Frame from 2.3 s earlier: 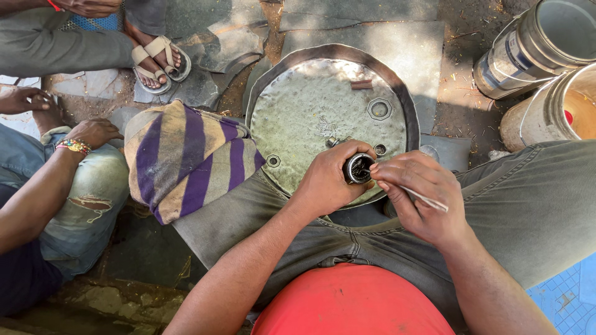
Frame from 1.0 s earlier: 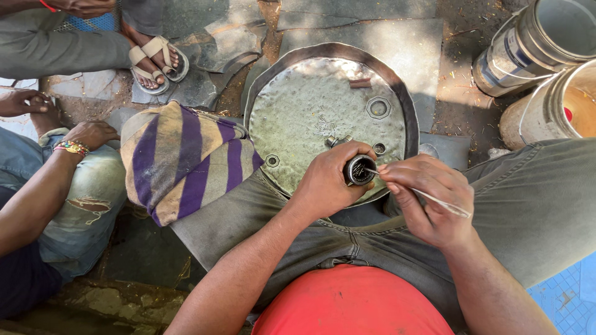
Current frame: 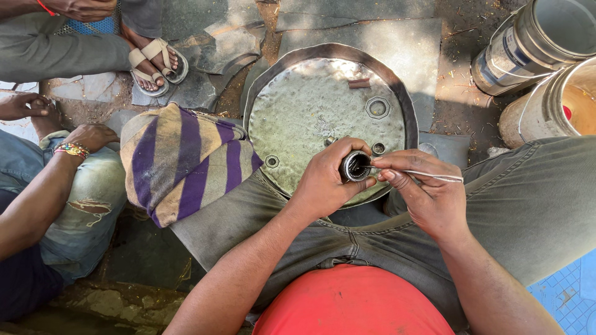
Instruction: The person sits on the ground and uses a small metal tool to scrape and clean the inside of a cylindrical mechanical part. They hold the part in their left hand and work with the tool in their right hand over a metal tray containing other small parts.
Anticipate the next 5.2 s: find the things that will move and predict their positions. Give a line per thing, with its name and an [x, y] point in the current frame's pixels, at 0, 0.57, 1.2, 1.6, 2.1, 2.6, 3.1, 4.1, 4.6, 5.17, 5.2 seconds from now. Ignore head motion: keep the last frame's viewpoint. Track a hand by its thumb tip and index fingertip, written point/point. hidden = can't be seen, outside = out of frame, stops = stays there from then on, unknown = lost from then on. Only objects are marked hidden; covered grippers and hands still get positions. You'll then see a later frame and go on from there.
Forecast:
thin metal scraping tool: [412, 172] [410, 183] [408, 187] [412, 182] [406, 192] [420, 163] [413, 173] [406, 176] stops
left hand: [376, 185]/[366, 154] [374, 184]/[368, 154] [374, 185]/[368, 154] [361, 187]/[369, 158] [359, 192]/[372, 162] [373, 180]/[374, 150] [373, 181]/[360, 155] [374, 180]/[359, 154] [373, 183]/[359, 156] stops
right hand: [384, 174]/[378, 162] [378, 181]/[375, 173] [377, 178]/[376, 168] [381, 174]/[380, 166] [374, 185]/[372, 175] [393, 162]/[386, 152] [386, 170]/[378, 158] [379, 171]/[375, 162] stops

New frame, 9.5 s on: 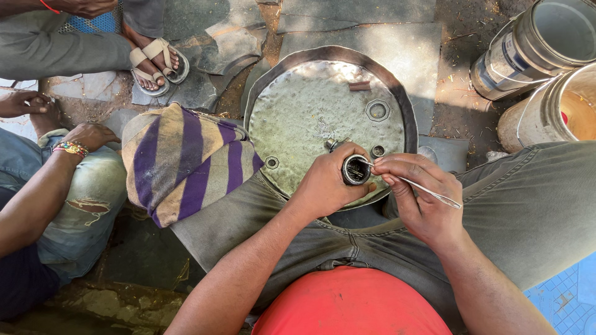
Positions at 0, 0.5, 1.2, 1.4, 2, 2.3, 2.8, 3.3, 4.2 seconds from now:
thin metal scraping tool: [411, 183] [409, 184] [409, 185] [408, 182] [411, 169] [416, 160] [414, 165] [421, 169] [416, 164]
right hand: [383, 174]/[378, 167] [382, 175]/[378, 168] [381, 175]/[375, 169] [381, 175]/[376, 169] [384, 169]/[379, 165] [390, 166]/[380, 162] [387, 167]/[382, 163] [396, 171]/[388, 165] [388, 169]/[382, 167]

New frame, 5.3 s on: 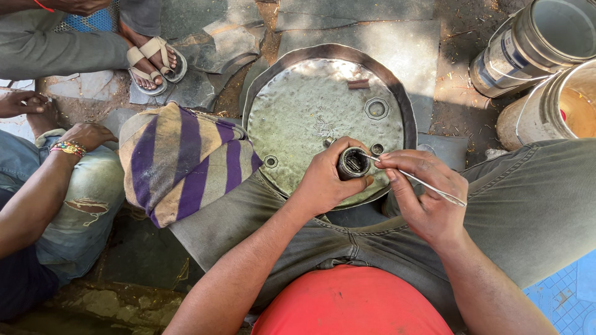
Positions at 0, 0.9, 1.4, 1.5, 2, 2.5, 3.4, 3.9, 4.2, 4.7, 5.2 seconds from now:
thin metal scraping tool: [413, 178] [415, 173] [413, 173] [413, 173] [412, 172] [416, 169] [386, 193] [378, 197] [384, 193] [383, 193] [375, 196]
left hand: [372, 183]/[366, 155] [364, 185]/[361, 159] [365, 185]/[361, 158] [363, 184]/[360, 158] [360, 187]/[358, 161] [362, 188]/[359, 161] [364, 180]/[360, 155] [368, 176]/[358, 154] [365, 177]/[357, 153] [364, 178]/[356, 154] [362, 174]/[354, 152]
right hand: [388, 170]/[385, 162] [389, 167]/[382, 159] [388, 167]/[382, 159] [389, 167]/[381, 159] [383, 167]/[378, 159] [390, 166]/[382, 158] [371, 182]/[362, 171] [369, 183]/[360, 172] [372, 182]/[363, 171] [370, 181]/[361, 171] [368, 183]/[357, 172]

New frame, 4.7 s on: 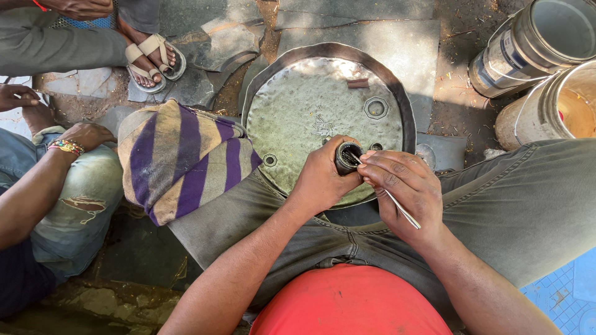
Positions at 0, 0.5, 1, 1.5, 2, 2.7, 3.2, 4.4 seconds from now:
dark hollow metal cylinder: [347, 157] [346, 156] [346, 155] [350, 160] [355, 169] stops
thin metal scraping tool: [385, 191] [376, 193] [370, 192] [402, 180] [412, 163] [416, 171] [408, 182] [425, 171]
left hand: [365, 175]/[357, 151] [363, 172]/[355, 149] [361, 170]/[351, 146] [366, 175]/[360, 155] [360, 188]/[359, 163] [366, 178]/[366, 152] [366, 177]/[367, 150] [368, 188]/[367, 158]
right hand: [371, 178]/[362, 168] [369, 181]/[358, 169] [369, 181]/[356, 164] [378, 168]/[375, 161] [383, 159]/[375, 157] [385, 165]/[381, 158] [379, 167]/[376, 161] [391, 170]/[384, 168]

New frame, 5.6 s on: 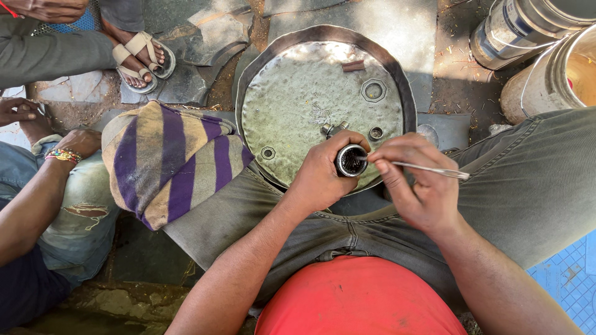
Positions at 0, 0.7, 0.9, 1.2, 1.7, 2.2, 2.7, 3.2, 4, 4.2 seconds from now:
dark hollow metal cylinder: [351, 160] [350, 144] [346, 150] [347, 149] [349, 151] [350, 155] [351, 154] [351, 155] [348, 154] [346, 153]
thin metal scraping tool: [413, 167] [414, 136] [410, 144] [413, 150] [417, 148] [419, 141] [417, 150] [412, 156] [411, 154] [407, 168]
left hand: [361, 177]/[365, 149] [367, 162]/[358, 125] [370, 166]/[356, 140] [372, 164]/[351, 141] [368, 163]/[350, 137] [369, 169]/[352, 143] [369, 166]/[352, 143] stops
right hand: [377, 160]/[373, 154] [392, 139]/[374, 136] [384, 146]/[371, 142] [383, 148]/[372, 142] [386, 147]/[377, 140] [388, 143]/[380, 144] [386, 147]/[376, 145] [377, 152]/[373, 145] [379, 155]/[371, 147] [372, 162]/[367, 153]

